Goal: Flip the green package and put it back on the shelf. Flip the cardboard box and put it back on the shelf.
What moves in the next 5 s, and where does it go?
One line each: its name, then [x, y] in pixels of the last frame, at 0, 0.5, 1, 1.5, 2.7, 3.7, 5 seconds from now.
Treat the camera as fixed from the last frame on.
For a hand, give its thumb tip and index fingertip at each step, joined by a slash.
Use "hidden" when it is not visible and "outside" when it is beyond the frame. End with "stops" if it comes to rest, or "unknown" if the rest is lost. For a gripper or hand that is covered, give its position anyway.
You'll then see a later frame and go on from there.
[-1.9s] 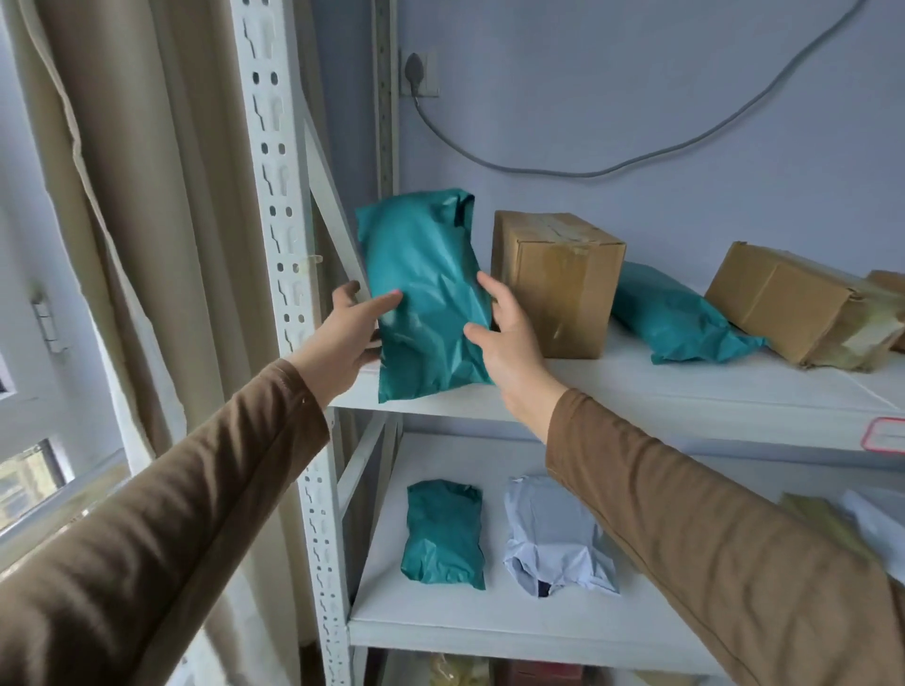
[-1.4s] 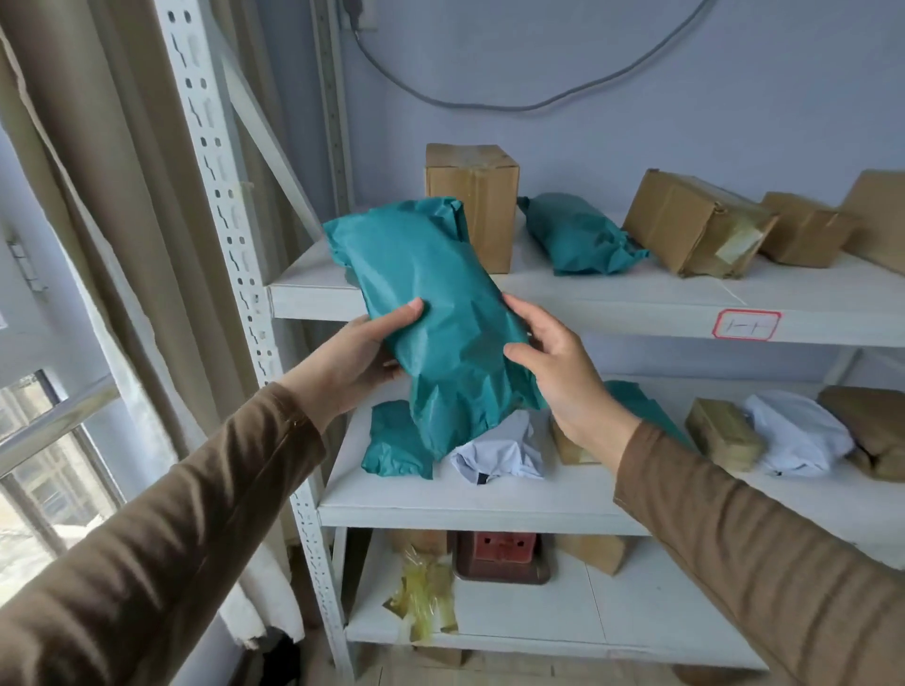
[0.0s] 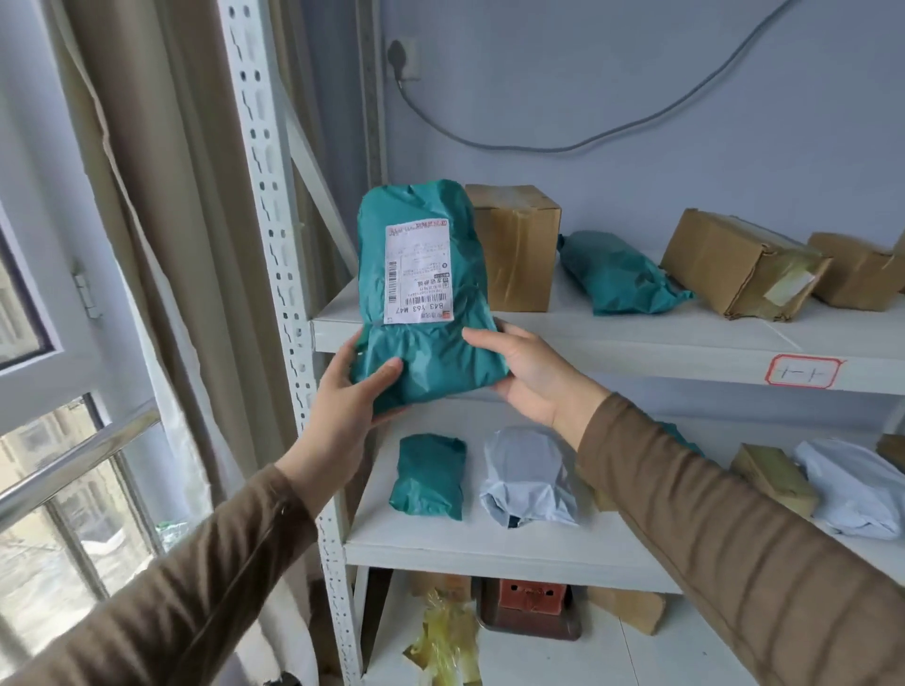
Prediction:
green plastic package: [424, 290] [397, 254] [399, 265] stops
large cardboard box: [513, 248] [513, 248] [513, 248] [507, 248] [671, 374] [617, 399] [579, 290]
left hand: [398, 361]/[383, 333] [365, 274]/[363, 264] [373, 258]/[352, 245] [485, 187]/[485, 212] [702, 481]/[594, 341] [645, 500]/[565, 408] [566, 296]/[548, 279]
right hand: [462, 335]/[452, 321] [418, 282]/[434, 267] [445, 268]/[440, 248] [540, 198]/[559, 207] [858, 511]/[773, 464] [780, 496]/[786, 454] [693, 273]/[657, 295]

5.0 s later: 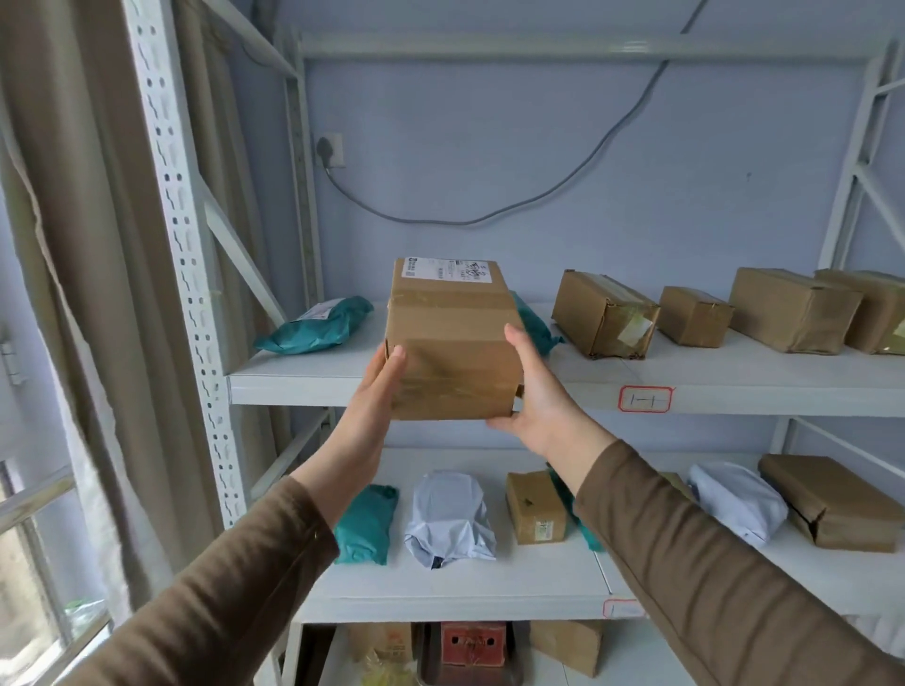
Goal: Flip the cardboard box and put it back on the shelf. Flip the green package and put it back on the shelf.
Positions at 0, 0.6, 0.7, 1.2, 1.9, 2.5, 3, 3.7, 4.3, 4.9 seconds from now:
large cardboard box: [451, 339] [418, 313] [418, 312] [407, 312] stops
long green plastic package: [536, 328] [536, 328] [536, 328] [536, 328] [530, 348] [641, 472] [690, 476] [649, 410] [538, 318] [516, 326]
left hand: [406, 344]/[407, 332] [400, 301]/[392, 301] [402, 301]/[391, 302] [458, 293]/[440, 252] [529, 330]/[524, 340] [630, 436]/[630, 444] [686, 511]/[700, 452] [623, 425]/[596, 420] [550, 330]/[530, 332] [529, 317]/[494, 314]
right hand: [503, 323]/[495, 340] [434, 285]/[449, 301] [432, 286]/[450, 303] [511, 294]/[521, 280] [575, 368]/[580, 336] [756, 496]/[710, 447] [800, 439]/[726, 467] [705, 439]/[684, 407] [577, 336]/[569, 330] [577, 326]/[574, 312]

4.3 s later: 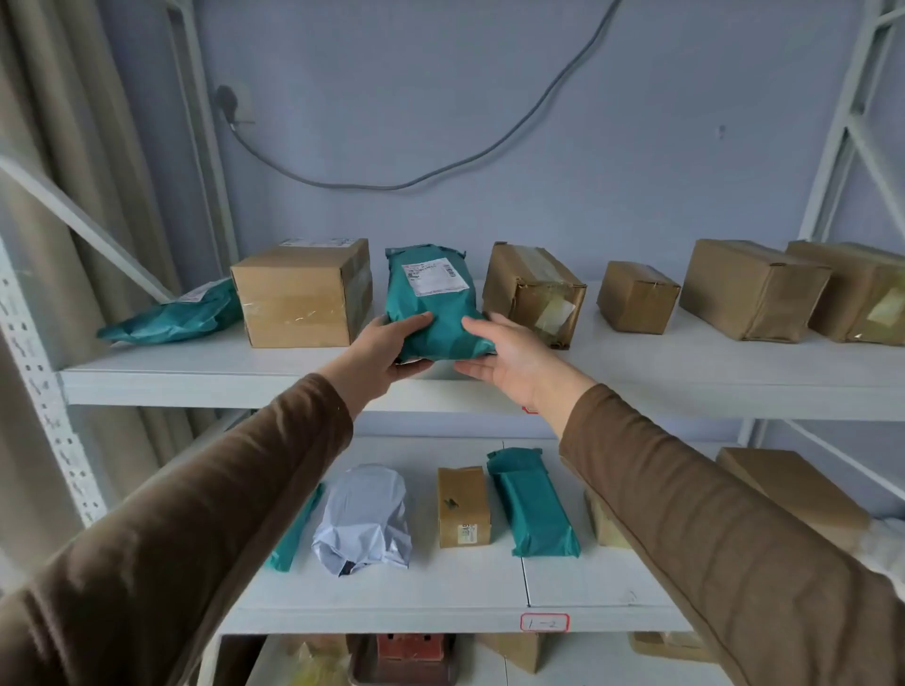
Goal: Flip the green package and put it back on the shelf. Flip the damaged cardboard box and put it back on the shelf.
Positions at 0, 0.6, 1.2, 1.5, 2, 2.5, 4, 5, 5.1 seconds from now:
damaged cardboard box: [534, 293] [534, 293] [529, 294] [549, 293] [696, 369] [747, 494] [644, 480] [550, 298] [541, 302]
left hand: [433, 317]/[419, 318] [429, 300]/[396, 295] [523, 276]/[531, 289] [519, 288]/[520, 286] [724, 522]/[686, 435] [819, 593]/[701, 469] [599, 499]/[639, 493] [556, 276]/[561, 295] [546, 274]/[550, 294]
right hand: [460, 325]/[460, 317] [475, 312]/[477, 294] [558, 263]/[563, 279] [595, 269]/[588, 287] [792, 456]/[749, 423] outside/[774, 549] [853, 619]/[756, 525] [592, 279]/[571, 300] [581, 279]/[562, 298]

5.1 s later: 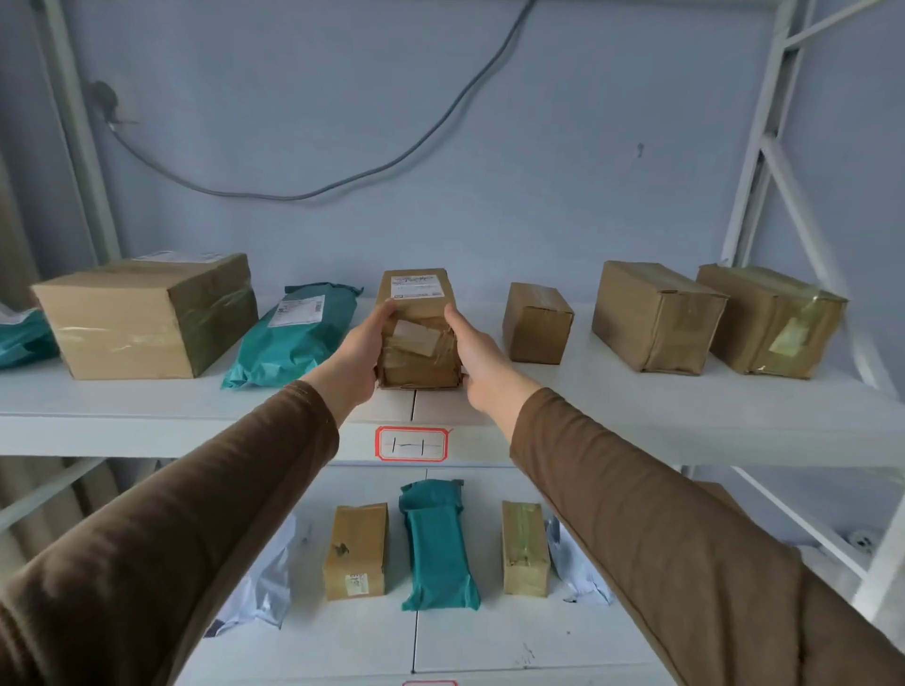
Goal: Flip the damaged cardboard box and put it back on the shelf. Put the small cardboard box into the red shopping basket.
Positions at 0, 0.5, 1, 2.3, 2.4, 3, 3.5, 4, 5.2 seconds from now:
small cardboard box: [537, 322] [537, 322] [536, 322] outside outside [805, 634] [852, 616] outside outside
left hand: [403, 299]/[410, 322] [401, 267]/[379, 244] [527, 299]/[530, 318] outside outside [716, 649]/[754, 608] [745, 603]/[725, 553] outside outside
right hand: [446, 305]/[436, 326] [462, 290]/[470, 287] [557, 303]/[557, 319] outside/[859, 632] outside/[880, 668] outside/[874, 583] outside/[893, 568] outside outside

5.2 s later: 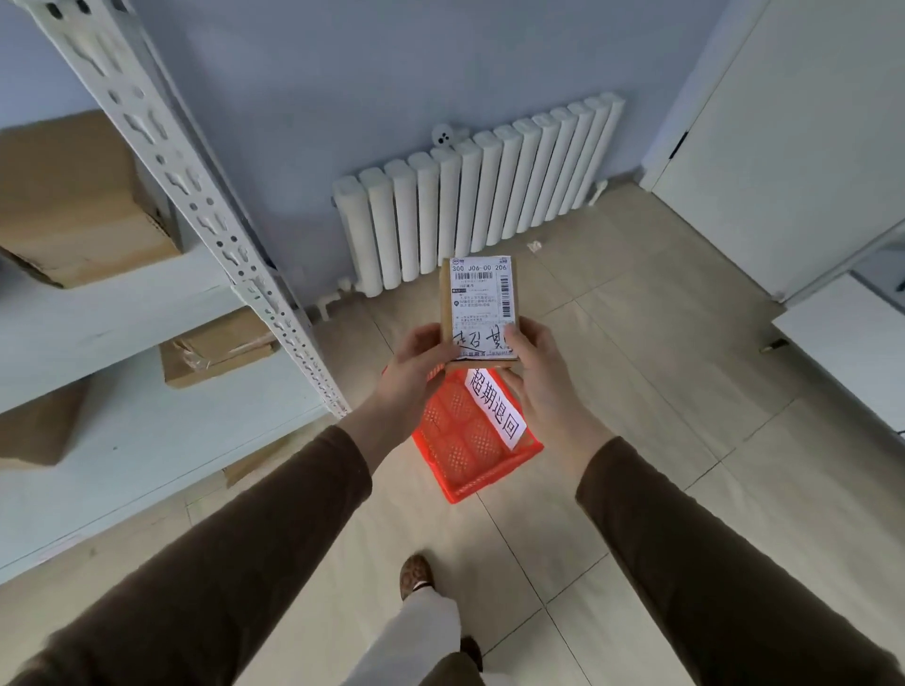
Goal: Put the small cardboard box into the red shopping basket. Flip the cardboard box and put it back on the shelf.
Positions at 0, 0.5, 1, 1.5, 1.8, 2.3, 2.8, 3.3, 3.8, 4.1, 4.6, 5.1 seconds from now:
small cardboard box: [479, 308] [479, 310] [459, 365] [433, 397] [427, 403] stops
left hand: [460, 356]/[452, 339] [479, 340]/[465, 330] [459, 382]/[464, 383] [435, 409]/[439, 407] [430, 413]/[433, 413] [425, 418]/[431, 418] [432, 416]/[440, 414] [403, 351]/[412, 354] [256, 230]/[265, 230] outside unknown
right hand: [503, 327]/[503, 326] [501, 318]/[494, 317] [471, 372]/[470, 370] [442, 401]/[440, 402] [437, 406]/[435, 406] [435, 417]/[434, 411] [443, 405]/[441, 397] [425, 337]/[416, 336] [296, 176]/[288, 195] outside unknown

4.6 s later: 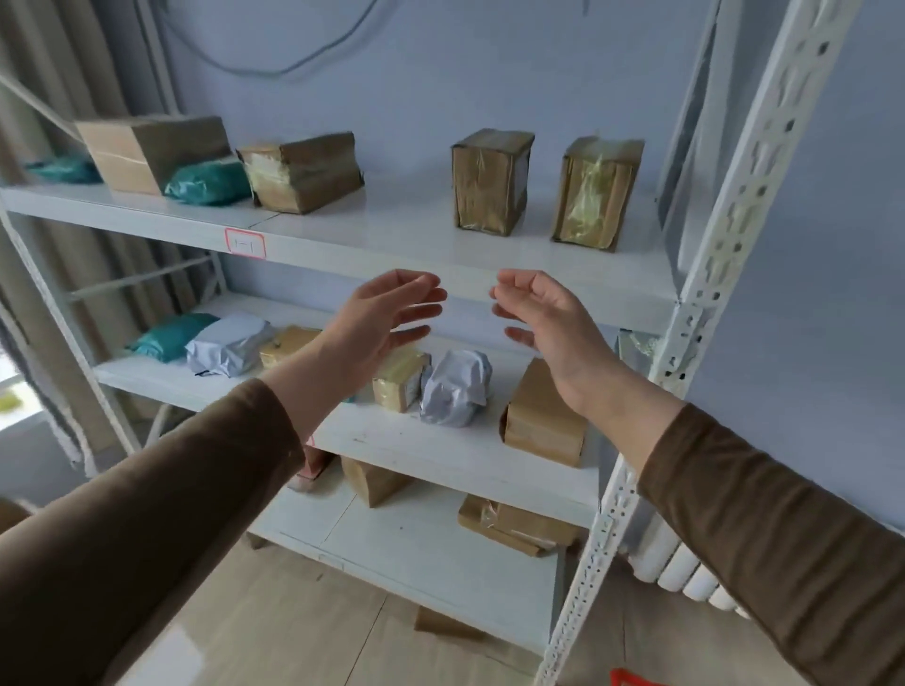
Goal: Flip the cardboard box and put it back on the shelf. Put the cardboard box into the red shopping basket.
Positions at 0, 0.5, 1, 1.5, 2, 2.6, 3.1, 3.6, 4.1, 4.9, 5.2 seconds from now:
medium cardboard box: [491, 181] [491, 181] [493, 179] [466, 159] [479, 295] [476, 318] [432, 280] [426, 242] [407, 205] [369, 170] [373, 171]
left hand: [428, 285]/[439, 288] [444, 177]/[440, 174] [457, 125]/[463, 169] [381, 162]/[415, 158] [395, 286]/[418, 251] [408, 393]/[424, 301] [386, 286]/[430, 304] [356, 243]/[403, 262] [350, 208]/[383, 216] [349, 151]/[359, 166] [362, 116]/[355, 95]
right hand: [496, 287]/[493, 278] [499, 166]/[514, 170] [493, 119]/[513, 170] [478, 172]/[477, 186] [531, 321]/[485, 329] [437, 409]/[457, 362] [447, 315]/[498, 257] [429, 296]/[469, 257] [436, 222]/[451, 232] [389, 159]/[401, 181] [423, 150]/[441, 143]

